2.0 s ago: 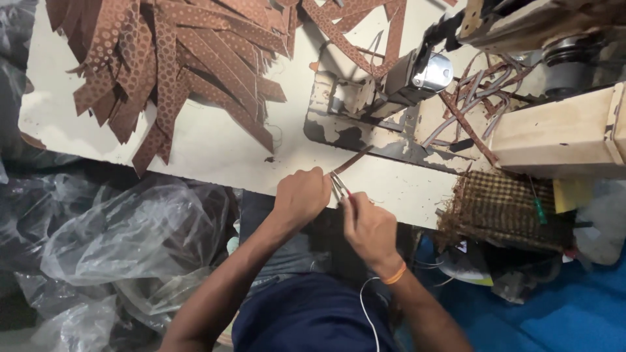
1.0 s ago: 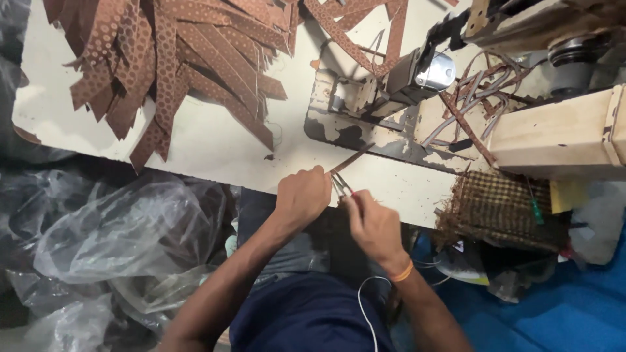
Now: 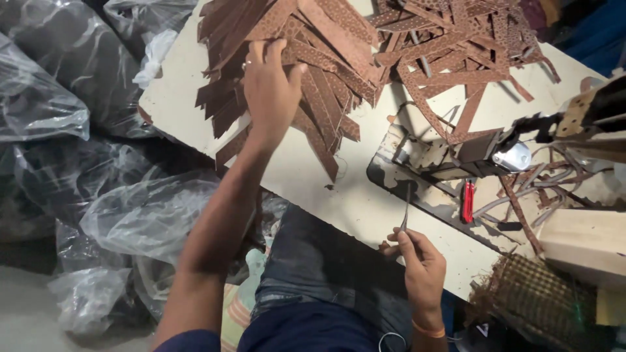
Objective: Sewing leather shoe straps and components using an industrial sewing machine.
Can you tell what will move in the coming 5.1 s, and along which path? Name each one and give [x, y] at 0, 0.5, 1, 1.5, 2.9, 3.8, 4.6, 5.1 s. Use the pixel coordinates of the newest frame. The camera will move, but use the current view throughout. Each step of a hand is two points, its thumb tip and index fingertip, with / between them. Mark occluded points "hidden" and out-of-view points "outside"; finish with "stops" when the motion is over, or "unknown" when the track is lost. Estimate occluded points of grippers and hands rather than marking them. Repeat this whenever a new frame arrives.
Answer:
thin folded leather strip: [405, 217] [433, 252] [408, 251] [393, 229] [417, 224] [427, 256] [428, 240] [495, 182]
brown dotted V-shaped leather strap: [284, 34] [405, 212] [413, 259] [409, 253] [433, 230] [427, 289] [425, 262] [510, 216]
left hand: [299, 65]/[284, 50] [367, 193]/[381, 183] [390, 236]/[404, 232] [391, 214]/[385, 186] [417, 219]/[418, 219] [411, 280]/[412, 271] [413, 259]/[408, 245] [483, 195]/[477, 166]
right hand: [401, 238]/[395, 231] [446, 235]/[458, 220] [415, 257]/[402, 265] [416, 254]/[403, 262] [411, 273]/[410, 263] [431, 258]/[431, 252] [437, 249]/[449, 239] [480, 217]/[514, 178]

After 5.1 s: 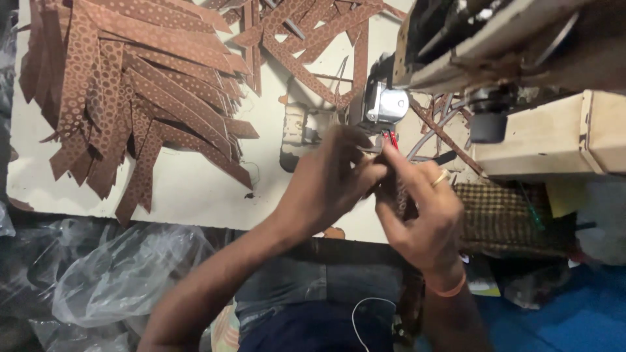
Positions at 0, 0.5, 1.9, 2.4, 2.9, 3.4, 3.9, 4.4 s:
red thread snips: [390, 140] [390, 140] [390, 140] [395, 170] [401, 206] [348, 175] [370, 181] [366, 181]
thin folded leather strip: [377, 156] [375, 95] [308, 72] [290, 105] [320, 120] [290, 130] hidden hidden
brown dotted V-shaped leather strap: [399, 191] [390, 136] [393, 90] [394, 135] [397, 136] [397, 136] [397, 136] [362, 96]
left hand: [373, 173]/[358, 144] [376, 120]/[357, 100] [379, 119]/[368, 79] [366, 146]/[352, 105] [307, 141]/[304, 123] [274, 165]/[275, 150] [343, 64]/[334, 42] [369, 133]/[373, 100]
right hand: [381, 197]/[388, 149] [378, 142]/[385, 101] [407, 114]/[418, 98] [385, 154]/[389, 139] [409, 182]/[400, 178] [353, 160]/[335, 167] [367, 186]/[378, 169] [402, 145]/[393, 97]

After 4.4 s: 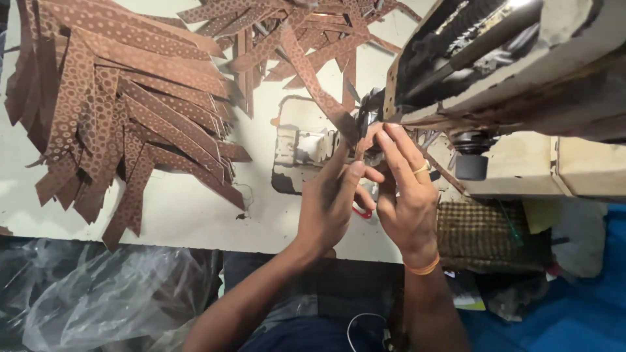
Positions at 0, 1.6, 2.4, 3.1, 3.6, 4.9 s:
red thread snips: [361, 210] [361, 210] [361, 210] [313, 248] [314, 247] [409, 238]
brown dotted V-shaped leather strap: [352, 129] [335, 58] hidden hidden hidden hidden
thin folded leather strip: hidden hidden [335, 240] [326, 226] stops
left hand: [359, 164]/[361, 132] [333, 65]/[338, 84] [329, 253]/[330, 236] [301, 237]/[293, 234] stops

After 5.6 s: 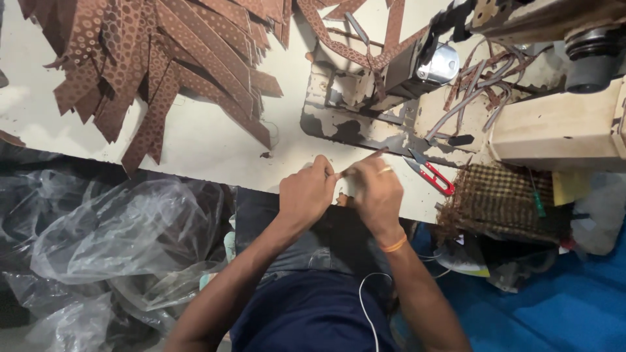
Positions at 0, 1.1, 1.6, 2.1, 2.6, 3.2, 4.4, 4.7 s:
thin folded leather strip: [350, 170] [376, 163] [378, 164] [362, 171] [388, 193] [384, 198] [401, 94] [401, 77]
brown dotted V-shaped leather strap: hidden outside [400, 216] [384, 195] [393, 232] [390, 229] [431, 103] [429, 94]
left hand: [337, 175]/[326, 174] outside [371, 189]/[371, 171] [361, 171]/[362, 165] [378, 224]/[381, 208] [375, 225]/[369, 212] [423, 60]/[405, 47] [417, 50]/[400, 45]
right hand: [357, 179]/[352, 173] [373, 185]/[370, 177] [380, 199]/[372, 183] [371, 221]/[366, 212] [392, 204]/[390, 195] [389, 192]/[405, 188] [421, 79]/[439, 41] [415, 67]/[429, 40]

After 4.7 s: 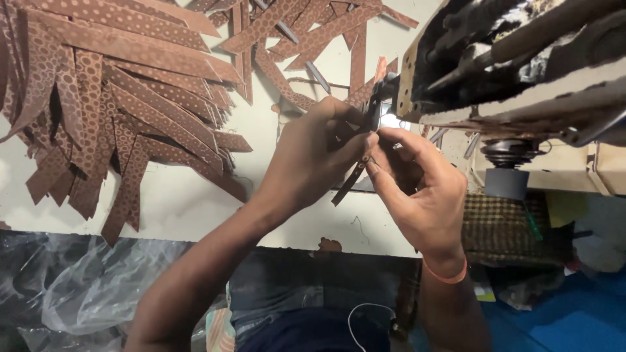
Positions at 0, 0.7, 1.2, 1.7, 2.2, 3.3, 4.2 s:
red thread snips: [420, 217] [420, 217] [420, 217] hidden hidden [334, 204] [366, 214]
thin folded leather strip: [360, 164] [373, 141] [418, 149] [418, 149] [418, 149] [418, 149] hidden
brown dotted V-shaped leather strap: [399, 164] [399, 139] [355, 161] [384, 175] [385, 161] [398, 166] [358, 99]
left hand: [370, 140]/[356, 127] [372, 137]/[367, 97] [356, 154]/[362, 128] [372, 176]/[372, 144] [339, 175]/[320, 139] [199, 128]/[182, 91] [371, 166]/[368, 123]
right hand: [369, 160]/[380, 131] [389, 149]/[404, 126] [438, 186]/[458, 169] [392, 230]/[412, 215] [413, 234]/[419, 226] [327, 225]/[333, 207] [402, 185]/[399, 144]

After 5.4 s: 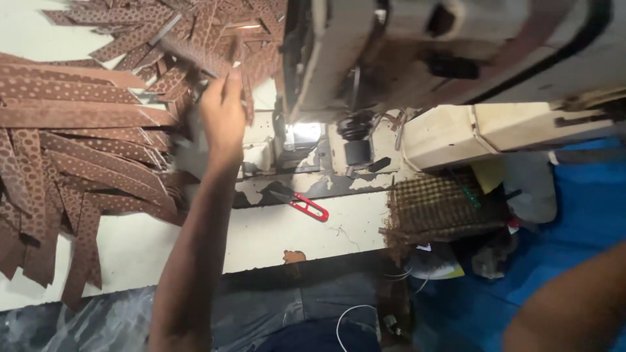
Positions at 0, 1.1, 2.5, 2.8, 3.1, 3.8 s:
red thread snips: [301, 203] hidden [326, 247] [323, 248] [336, 242] [314, 258]
left hand: [237, 79]/[251, 91] [275, 222]/[278, 214] [295, 250]/[287, 244] [296, 248]/[286, 247] stops

